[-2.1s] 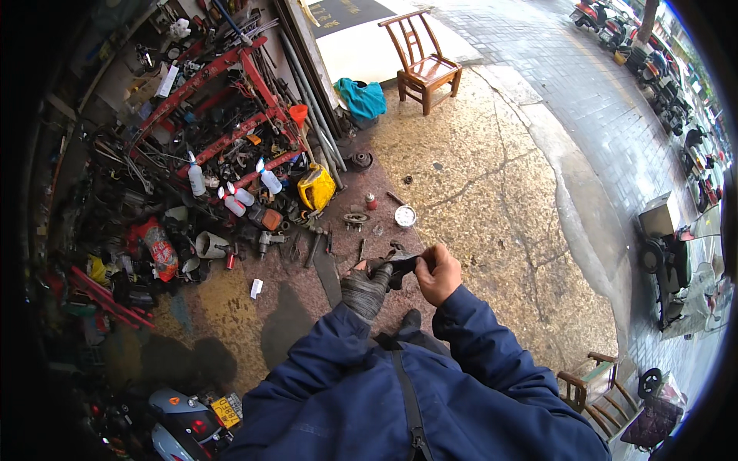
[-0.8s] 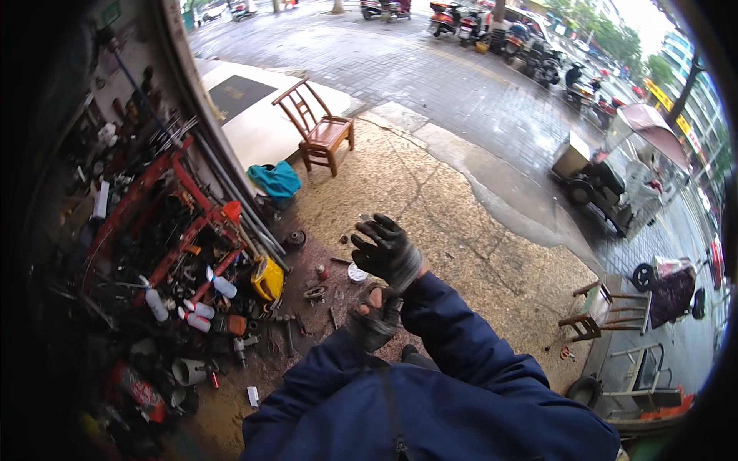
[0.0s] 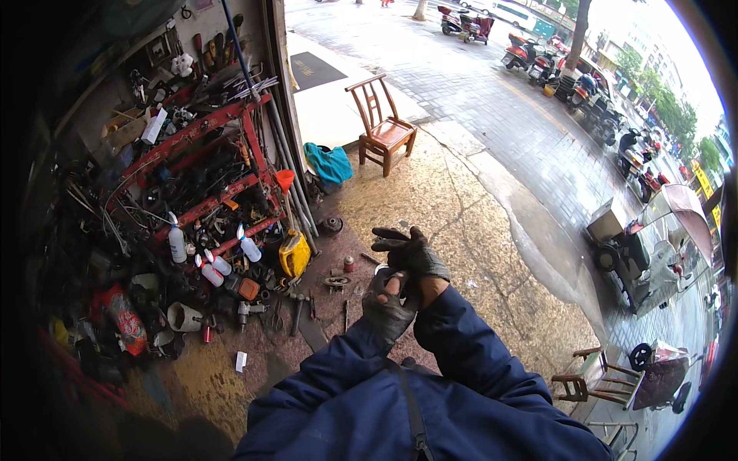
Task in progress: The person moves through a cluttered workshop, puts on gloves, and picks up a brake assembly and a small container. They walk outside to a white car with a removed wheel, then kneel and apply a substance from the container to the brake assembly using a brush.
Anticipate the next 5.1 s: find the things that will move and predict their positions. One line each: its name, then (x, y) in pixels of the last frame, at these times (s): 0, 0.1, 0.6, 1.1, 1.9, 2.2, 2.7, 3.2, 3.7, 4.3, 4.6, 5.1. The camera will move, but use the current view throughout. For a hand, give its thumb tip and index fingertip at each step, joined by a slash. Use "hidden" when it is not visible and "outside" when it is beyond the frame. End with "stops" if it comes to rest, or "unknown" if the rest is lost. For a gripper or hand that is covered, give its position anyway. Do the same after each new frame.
round metal brake assembly: (337, 282) (337, 282) (337, 282) (337, 282) (337, 282) (337, 282) (337, 282) (337, 282) (333, 286) (350, 280) (394, 250) (485, 217)
left hand: (411, 287)/(403, 274) (411, 285)/(404, 275) (424, 321)/(424, 312) (413, 318)/(407, 315) (397, 319)/(390, 319) (358, 325)/(361, 328) (334, 307)/(335, 312) (333, 290)/(337, 294) (330, 291)/(330, 293) (339, 289)/(337, 286) (379, 251)/(379, 252) (470, 203)/(482, 216)
right hand: (398, 230)/(380, 233) (399, 233)/(379, 240) (380, 301)/(380, 290) (406, 248)/(374, 245) (380, 255)/(368, 257) (369, 272)/(367, 280) (365, 311)/(363, 318) (370, 311)/(366, 318) (371, 308)/(367, 314) (371, 298)/(364, 303) (407, 268)/(400, 272) (494, 235)/(485, 238)

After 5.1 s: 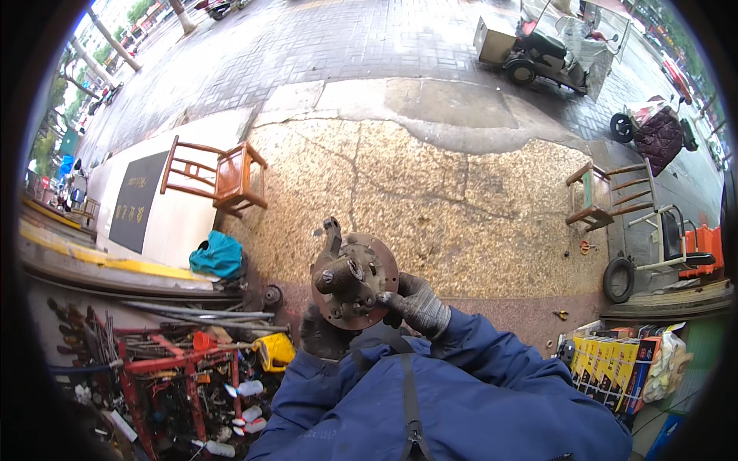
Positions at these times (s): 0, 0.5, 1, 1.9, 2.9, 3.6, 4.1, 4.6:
round metal brake assembly: (353, 279) (395, 166) (392, 165) (354, 213) (310, 325) (337, 363) (342, 355) (313, 381)
dark-handled hammer: (326, 382) (326, 382) (326, 382) (326, 382) (326, 382) (326, 380) (322, 373) (277, 311)
left hand: (316, 304)/(350, 277) (394, 181)/(398, 175) (399, 172)/(393, 173) (359, 221)/(355, 215) (313, 332)/(315, 341) (334, 360)/(340, 367) (343, 354)/(347, 363) (317, 381)/(320, 383)
right hand: (382, 293)/(378, 292) (427, 176)/(428, 180) (416, 152)/(415, 158) (369, 193)/(370, 198) (272, 299)/(276, 299) (321, 370)/(316, 372) (325, 370)/(323, 370) (291, 317)/(294, 315)

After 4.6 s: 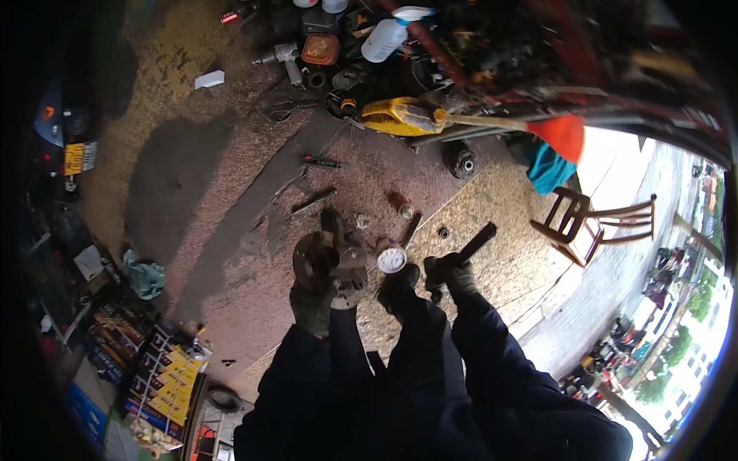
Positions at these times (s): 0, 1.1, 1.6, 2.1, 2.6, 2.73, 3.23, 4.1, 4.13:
round metal brake assembly: (329, 265) hidden (431, 406) (488, 404) (489, 406) (473, 399) (366, 390) (374, 385) (374, 385)
dark-handled hammer: (461, 256) (353, 432) (314, 445) outside (425, 453) (445, 450) (497, 427) (412, 244) (411, 243)
left hand: (324, 263)/(316, 247) (454, 380)/(452, 358) (457, 413)/(452, 399) (501, 408)/(495, 399) (492, 409)/(488, 401) (477, 401)/(470, 394) (371, 395)/(353, 387) (369, 392)/(359, 391) (370, 392)/(360, 391)
right hand: (436, 259)/(435, 268) (345, 428)/(340, 423) (313, 441)/(306, 440) (371, 458)/(366, 460) (421, 444)/(418, 444) (443, 444)/(441, 444) (491, 418)/(490, 416) (411, 248)/(413, 245) (411, 247)/(413, 244)

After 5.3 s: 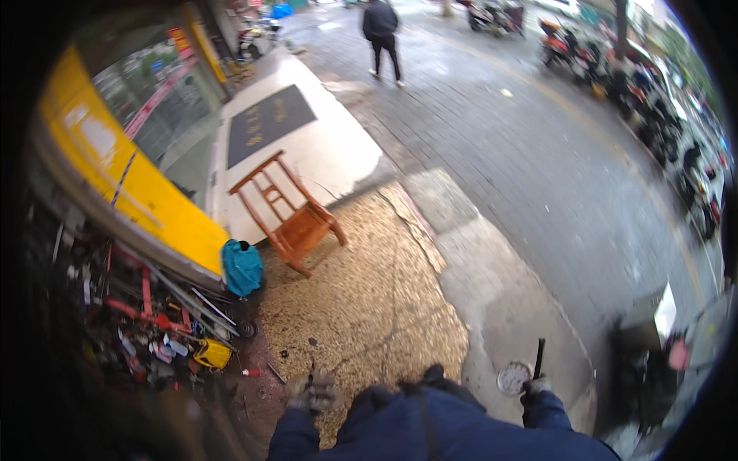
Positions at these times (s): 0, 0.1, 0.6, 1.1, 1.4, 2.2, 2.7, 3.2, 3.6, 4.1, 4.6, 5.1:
round metal brake assembly: (315, 392) (336, 363) (484, 234) (533, 219) (557, 219) (652, 196) (678, 209) (697, 221) (703, 233) (716, 243) (719, 251) (725, 245)
dark-handled hammer: (537, 369) (553, 378) (565, 422) (575, 387) (634, 343) (678, 290) (691, 291) (710, 288) (714, 298) hidden hidden hidden
small tub of white grease: (514, 378) (530, 384) (542, 414) (561, 373) (623, 331) (673, 280) (686, 280) (708, 279) (711, 292) (717, 301) hidden hidden
left hand: (308, 384)/(306, 386) (327, 357)/(319, 356) (483, 230)/(476, 229) (534, 209)/(532, 214) (560, 212)/(559, 215) (656, 200)/(654, 202) (682, 215)/(680, 216) (699, 226)/(698, 227) (704, 232)/(702, 232) (717, 241)/(715, 241) (720, 250)/(718, 249) (726, 244)/(724, 243)
right hand: (525, 386)/(531, 374) (537, 392)/(544, 382) (548, 419)/(550, 421) (564, 381)/(563, 384) (627, 336)/(626, 341) (675, 284)/(673, 288) (688, 280)/(687, 287) (709, 281)/(707, 284) (712, 292)/(712, 294) (718, 301)/(718, 303) unknown

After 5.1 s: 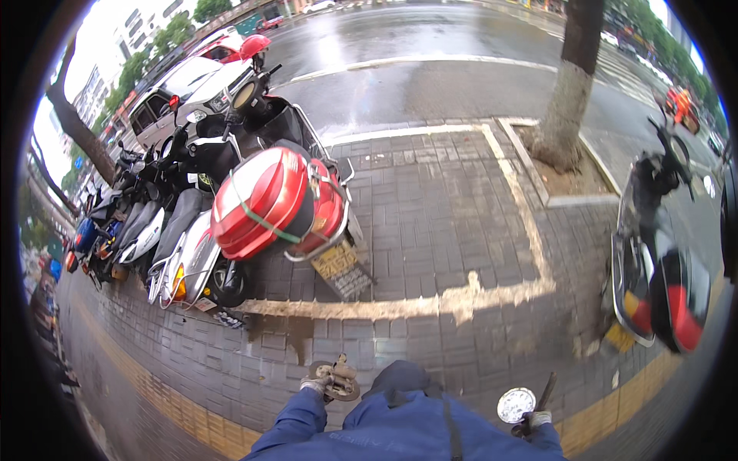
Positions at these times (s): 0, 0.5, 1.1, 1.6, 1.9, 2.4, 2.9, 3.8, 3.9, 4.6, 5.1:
round metal brake assembly: (334, 379) (385, 266) (397, 172) (380, 122) (370, 105) (357, 84) (341, 71) (304, 65) (302, 63) (282, 64) (274, 67)
dark-handled hammer: (542, 401) (566, 255) (512, 124) (486, 108) (448, 72) (420, 55) (389, 50) (337, 47) (329, 46) (294, 53) (270, 67)
small tub of white grease: (517, 406) (544, 278) (506, 146) (482, 129) (447, 88) (420, 69) (391, 62) (340, 55) (332, 54) (298, 59) (275, 72)
left hand: (333, 377)/(327, 376) (379, 261)/(376, 267) (394, 165)/(385, 177) (377, 118)/(370, 126) (367, 101)/(363, 106) (355, 82)/(353, 85) (339, 69)/(338, 72) (304, 62)/(301, 67) (300, 61)/(297, 66) (283, 63)/(281, 65) (273, 67)/(273, 69)
right hand: (525, 417)/(527, 416) (550, 270)/(553, 272) (509, 133)/(511, 133) (482, 115)/(486, 118) (447, 74)/(448, 75) (417, 58)/(420, 59) (390, 52)/(390, 52) (337, 48)/(338, 49) (330, 47)/(329, 47) (296, 53)/(296, 53) (272, 65)/(272, 67)

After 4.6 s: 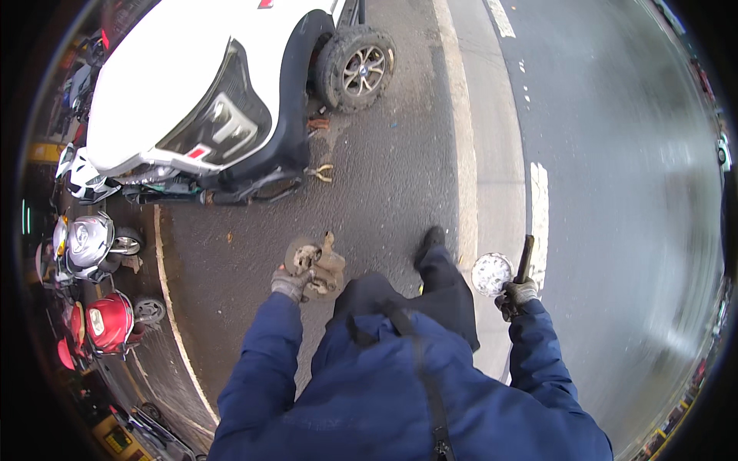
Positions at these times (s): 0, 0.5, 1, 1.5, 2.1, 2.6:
round metal brake assembly: (316, 265) (357, 188) (356, 164) (358, 144) (343, 144) (354, 154)
dark-handled hammer: (521, 270) (464, 118) (407, 105) (395, 100) (391, 103) (402, 88)
small tub of white grease: (492, 274) (447, 127) (401, 112) (395, 108) (390, 118) (391, 118)
left hand: (313, 272)/(299, 264) (354, 186)/(342, 189) (357, 163)/(342, 173) (359, 143)/(350, 151) (344, 142)/(336, 151) (360, 156)/(348, 170)
right hand: (506, 285)/(511, 280) (465, 133)/(467, 127) (418, 112)/(416, 108) (407, 103)/(403, 101) (396, 112)/(396, 110) (397, 96)/(403, 95)

